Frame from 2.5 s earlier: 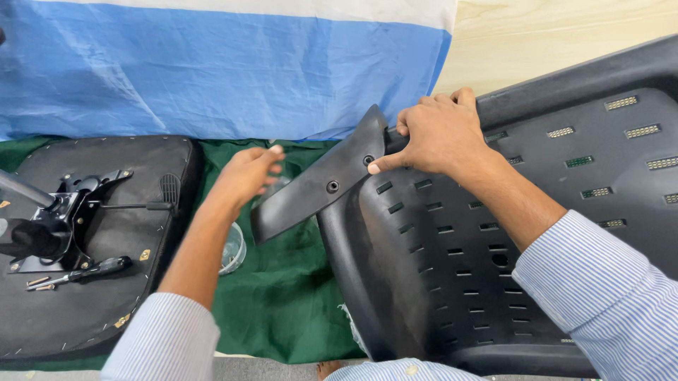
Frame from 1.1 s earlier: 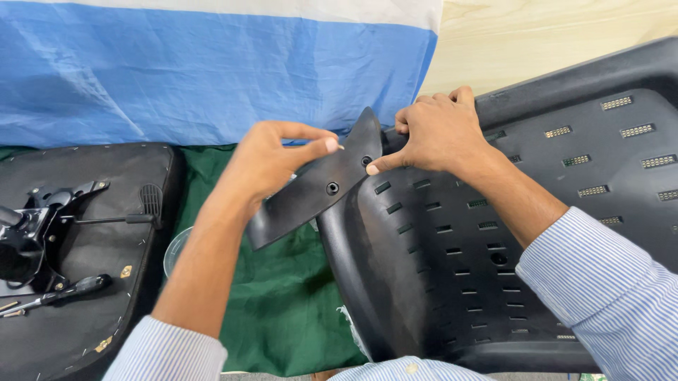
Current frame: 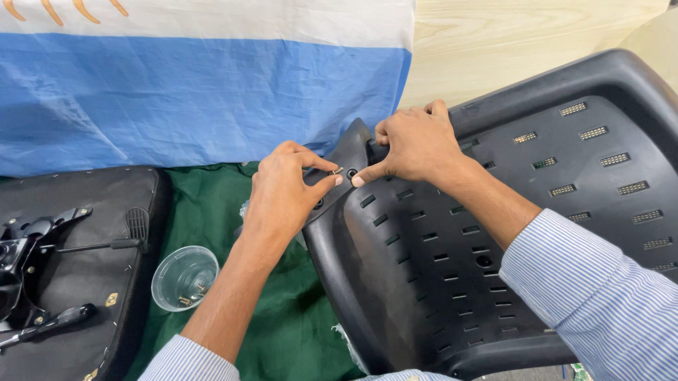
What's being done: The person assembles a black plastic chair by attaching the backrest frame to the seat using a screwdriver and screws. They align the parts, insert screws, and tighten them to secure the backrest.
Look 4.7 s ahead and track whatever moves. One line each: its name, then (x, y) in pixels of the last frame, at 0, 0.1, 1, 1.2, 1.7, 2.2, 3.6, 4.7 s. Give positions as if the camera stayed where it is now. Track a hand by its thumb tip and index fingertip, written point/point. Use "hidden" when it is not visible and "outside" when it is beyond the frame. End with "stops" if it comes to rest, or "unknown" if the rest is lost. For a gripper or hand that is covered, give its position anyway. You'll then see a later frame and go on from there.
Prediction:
black plastic armrest: (324, 190) (325, 192) (323, 201) (323, 202) (357, 143) (359, 144) (316, 185) (316, 188)
small brass screw: (338, 171) (338, 172) (354, 171) (355, 171) hidden hidden (347, 173) (347, 173)
left hand: (338, 181)/(332, 168) (339, 182)/(333, 168) (352, 176)/(357, 168) (351, 174)/(354, 168) (355, 179)/(352, 175) (350, 163)/(345, 163) (329, 209)/(315, 174) (330, 215)/(315, 182)
right hand: (358, 193)/(392, 152) (357, 193)/(392, 154) (359, 191)/(401, 161) (360, 192)/(400, 160) (363, 194)/(406, 162) (368, 193)/(407, 162) (357, 178)/(398, 160) (352, 183)/(383, 148)

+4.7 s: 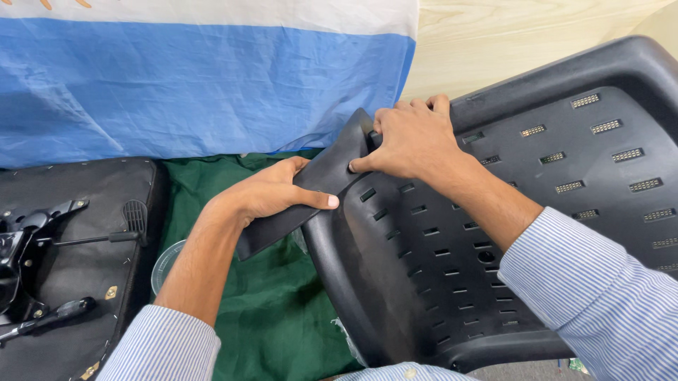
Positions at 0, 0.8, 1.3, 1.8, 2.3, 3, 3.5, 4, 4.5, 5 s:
black-handled screwdriver: (34, 325) (34, 325) (34, 325) (49, 310) (59, 263) (170, 124) hidden hidden (297, 135) (281, 132)
black plastic armrest: (318, 178) (314, 181) (299, 196) (297, 195) (297, 196) (298, 194) (310, 184) (317, 182) stops
left hand: (333, 206)/(317, 172) (334, 210)/(317, 171) (158, 212)/(159, 204) (94, 306)/(81, 290) (91, 271)/(67, 262) (180, 120)/(144, 90) (302, 129)/(281, 87) (317, 139)/(299, 89) (310, 144)/(319, 113) (315, 143)/(314, 121)
right hand: (355, 173)/(386, 137) (338, 193)/(348, 120) (336, 187)/(344, 123) (334, 187)/(342, 121) (333, 188)/(341, 122) (335, 187)/(344, 122) (335, 187)/(346, 121) (337, 186)/(348, 120) stops

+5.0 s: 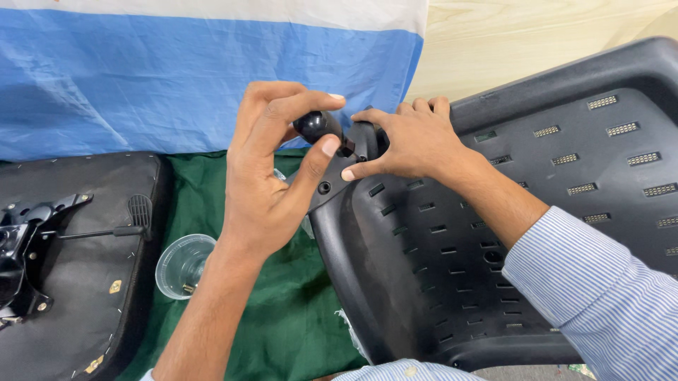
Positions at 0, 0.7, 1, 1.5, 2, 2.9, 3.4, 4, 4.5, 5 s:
black-handled screwdriver: (332, 134) (309, 149) (340, 159) (344, 156) (362, 147) (347, 138) (344, 163) (337, 151) (326, 148) (325, 138)
black plastic armrest: (328, 181) (330, 185) (308, 179) (265, 207) (256, 214) (260, 213) (261, 215) (253, 220) (310, 171) (298, 196)
left hand: (330, 142)/(329, 119) (345, 147)/(332, 129) (356, 173)/(350, 139) (392, 151)/(372, 142) (385, 158)/(381, 128) (374, 147)/(379, 135) (390, 169)/(372, 159) (345, 159)/(368, 142) (360, 150)/(343, 115) (324, 145)/(320, 94)
right hand: (347, 186)/(359, 121) (350, 181)/(360, 119) (356, 178)/(361, 119) (365, 157)/(373, 130) (358, 165)/(381, 130) (358, 168)/(376, 130) (365, 159)/(361, 117) (349, 182)/(367, 122) (346, 179)/(361, 122) (339, 190)/(356, 119)

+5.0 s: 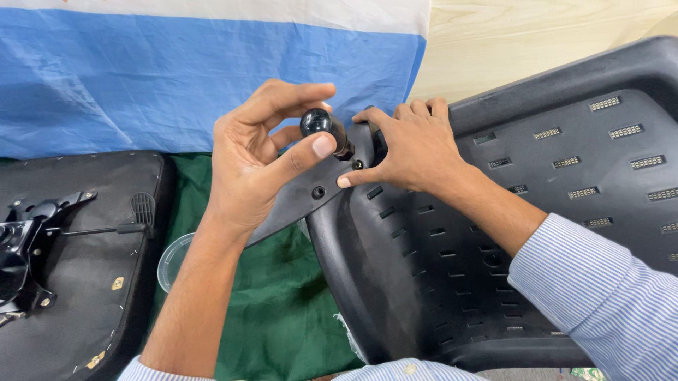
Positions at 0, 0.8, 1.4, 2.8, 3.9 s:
black-handled screwdriver: (334, 138) (326, 216) (362, 226) (382, 221) (335, 173)
black plastic armrest: (302, 196) (259, 216) (294, 199) (300, 196) (272, 214)
left hand: (329, 146)/(326, 95) (338, 177)/(329, 226) (383, 163)/(380, 234) (396, 154)/(385, 234) (388, 146)/(369, 179)
right hand: (342, 191)/(360, 120) (353, 182)/(358, 118) (367, 161)/(356, 116) (363, 171)/(356, 125) (362, 171)/(361, 120)

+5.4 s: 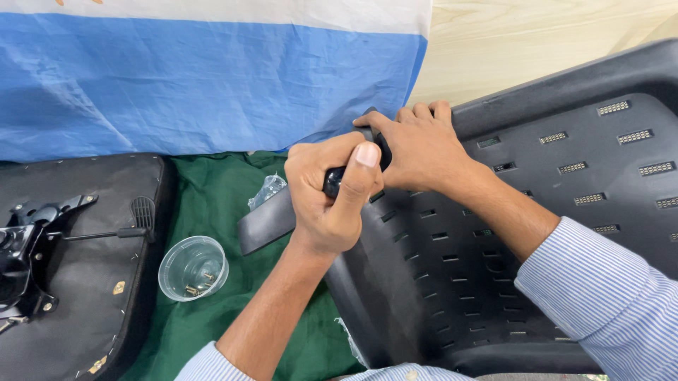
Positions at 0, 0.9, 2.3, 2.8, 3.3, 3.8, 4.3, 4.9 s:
black-handled screwdriver: (337, 182) (380, 210) (359, 182) (338, 180) (331, 171) (325, 169) (325, 169) (422, 193)
black plastic armrest: (271, 217) (301, 198) (288, 206) (276, 215) (265, 221) (273, 216) (268, 221) (302, 200)
left hand: (367, 144)/(358, 188) (420, 174)/(407, 197) (401, 150)/(380, 171) (363, 143)/(367, 189) (371, 146)/(355, 189) (347, 121)/(355, 174) (355, 136)/(349, 185) (468, 186)/(431, 201)
right hand: (363, 189)/(362, 121) (374, 157)/(360, 118) (368, 167)/(364, 122) (362, 173)/(364, 125) (366, 169)/(366, 123) (366, 146)/(368, 121) (366, 144)/(368, 126) (377, 158)/(360, 127)

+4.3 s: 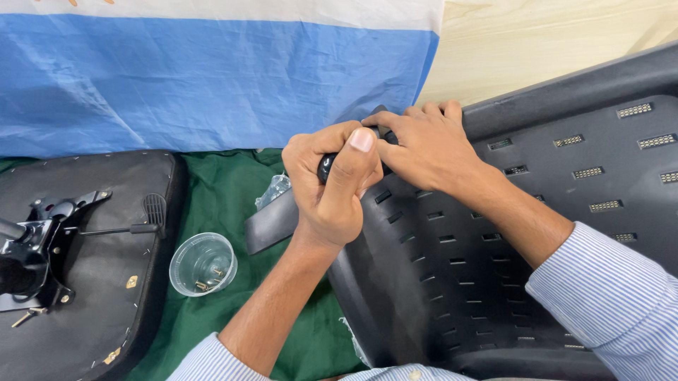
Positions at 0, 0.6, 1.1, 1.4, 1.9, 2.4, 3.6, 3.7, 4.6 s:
black-handled screwdriver: (331, 167) (427, 190) (319, 130) (329, 148) (368, 157) (382, 175) (384, 173) (380, 174) (397, 175)
black plastic armrest: (274, 219) (308, 198) (314, 192) (314, 192) (314, 192) (314, 192) (305, 203) (304, 205) (337, 204)
small brass screw: hidden hidden hidden hidden hidden hidden (331, 194) (329, 196) (365, 196)
left hand: (360, 134)/(354, 183) (473, 183)/(436, 198) (235, 77)/(255, 77) (242, 101)/(268, 93) (203, 268)/(213, 251) (210, 254)/(207, 249) (312, 193)/(315, 194) (315, 192)/(320, 194) (357, 193)/(340, 181)
right hand: (371, 142)/(373, 125) (383, 156)/(366, 125) (345, 157)/(345, 139) (330, 169)/(328, 171) (373, 155)/(355, 164) (350, 189)/(377, 189) (341, 188)/(375, 189) (340, 191)/(375, 191) (369, 194)/(397, 199)

